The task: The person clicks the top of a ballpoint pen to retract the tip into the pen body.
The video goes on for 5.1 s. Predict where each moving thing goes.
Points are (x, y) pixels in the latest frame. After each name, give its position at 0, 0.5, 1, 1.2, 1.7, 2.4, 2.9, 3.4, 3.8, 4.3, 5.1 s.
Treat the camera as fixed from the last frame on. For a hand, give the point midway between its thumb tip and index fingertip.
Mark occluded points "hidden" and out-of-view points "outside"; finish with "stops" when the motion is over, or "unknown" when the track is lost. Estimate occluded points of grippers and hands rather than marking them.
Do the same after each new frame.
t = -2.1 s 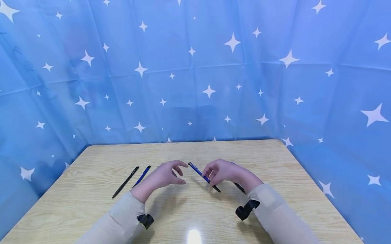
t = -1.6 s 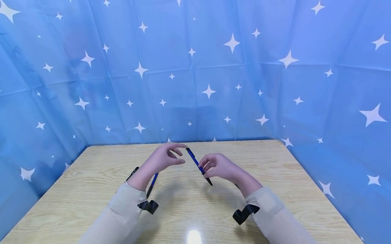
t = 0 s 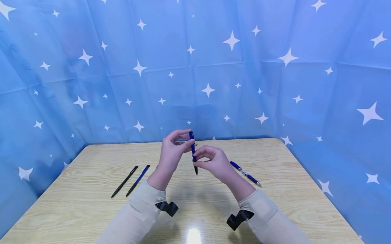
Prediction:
blue pen with black grip: (194, 152) (194, 153) (194, 153) (194, 153) (194, 158) (204, 167) (205, 176) (207, 180) (207, 181) stops
left hand: (198, 135) (198, 135) (197, 136) (196, 136) (194, 144) (188, 162) (186, 174) (185, 183) (185, 186) (186, 187) (193, 188)
right hand: (198, 160) (198, 159) (199, 160) (199, 161) (202, 167) (208, 170) (209, 179) (210, 183) (210, 184) (216, 183) (232, 176)

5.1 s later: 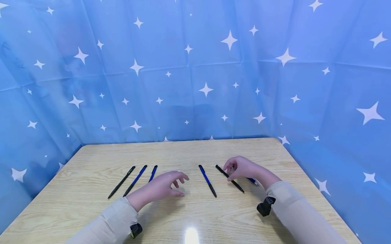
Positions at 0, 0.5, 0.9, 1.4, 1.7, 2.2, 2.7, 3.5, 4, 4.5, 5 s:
black ballpoint pen: (230, 178) (231, 179) (229, 179) (224, 173) (220, 168) (212, 165) (201, 162) (196, 158) (195, 155) stops
left hand: (191, 188) (192, 187) (192, 187) (196, 185) (196, 184) (196, 169) (197, 152) (200, 139) stops
right hand: (230, 176) (232, 179) (232, 179) (230, 173) (225, 169) (215, 164) (206, 163) (199, 159) stops

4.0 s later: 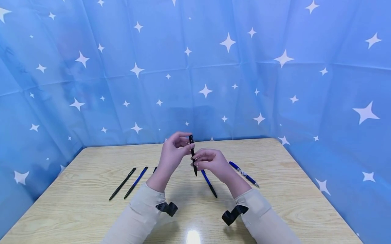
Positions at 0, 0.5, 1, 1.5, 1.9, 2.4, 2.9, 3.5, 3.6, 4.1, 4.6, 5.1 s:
black ballpoint pen: (194, 155) (194, 155) (194, 156) (195, 156) (195, 157) (199, 161) (208, 164) (216, 168) (216, 169) (219, 173) (221, 178) (222, 179)
left hand: (198, 139) (198, 140) (198, 140) (198, 140) (198, 141) (199, 148) (194, 157) (190, 169) (190, 171) (189, 176) (190, 178) (189, 179)
right hand: (198, 160) (199, 160) (200, 160) (201, 161) (201, 161) (205, 167) (213, 167) (221, 169) (221, 170) (224, 175) (225, 179) (225, 180)

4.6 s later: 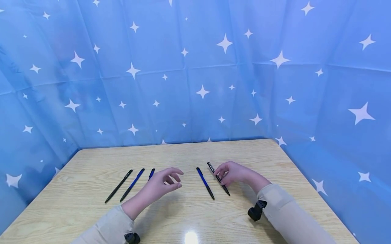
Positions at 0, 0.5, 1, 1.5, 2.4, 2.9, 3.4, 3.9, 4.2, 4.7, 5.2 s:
blue and silver pen: (243, 177) (243, 177) (243, 177) (243, 177) (243, 177) (241, 175) (241, 175) (231, 173) (222, 169) (206, 164) (196, 162)
left hand: (187, 179) (186, 180) (189, 183) (196, 184) (199, 185) (201, 185) (202, 184) (202, 181) (202, 174) (197, 153) (196, 143)
right hand: (222, 180) (222, 182) (224, 180) (233, 175) (243, 179) (245, 181) (246, 181) (238, 176) (228, 172) (212, 169) (203, 166)

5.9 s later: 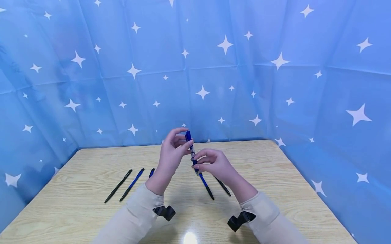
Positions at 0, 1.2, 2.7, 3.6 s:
blue and silver pen: (193, 154) (192, 158) (227, 174) (232, 176)
left hand: (196, 135) (194, 143) (176, 170) (164, 176)
right hand: (199, 162) (198, 170) (235, 181) (237, 179)

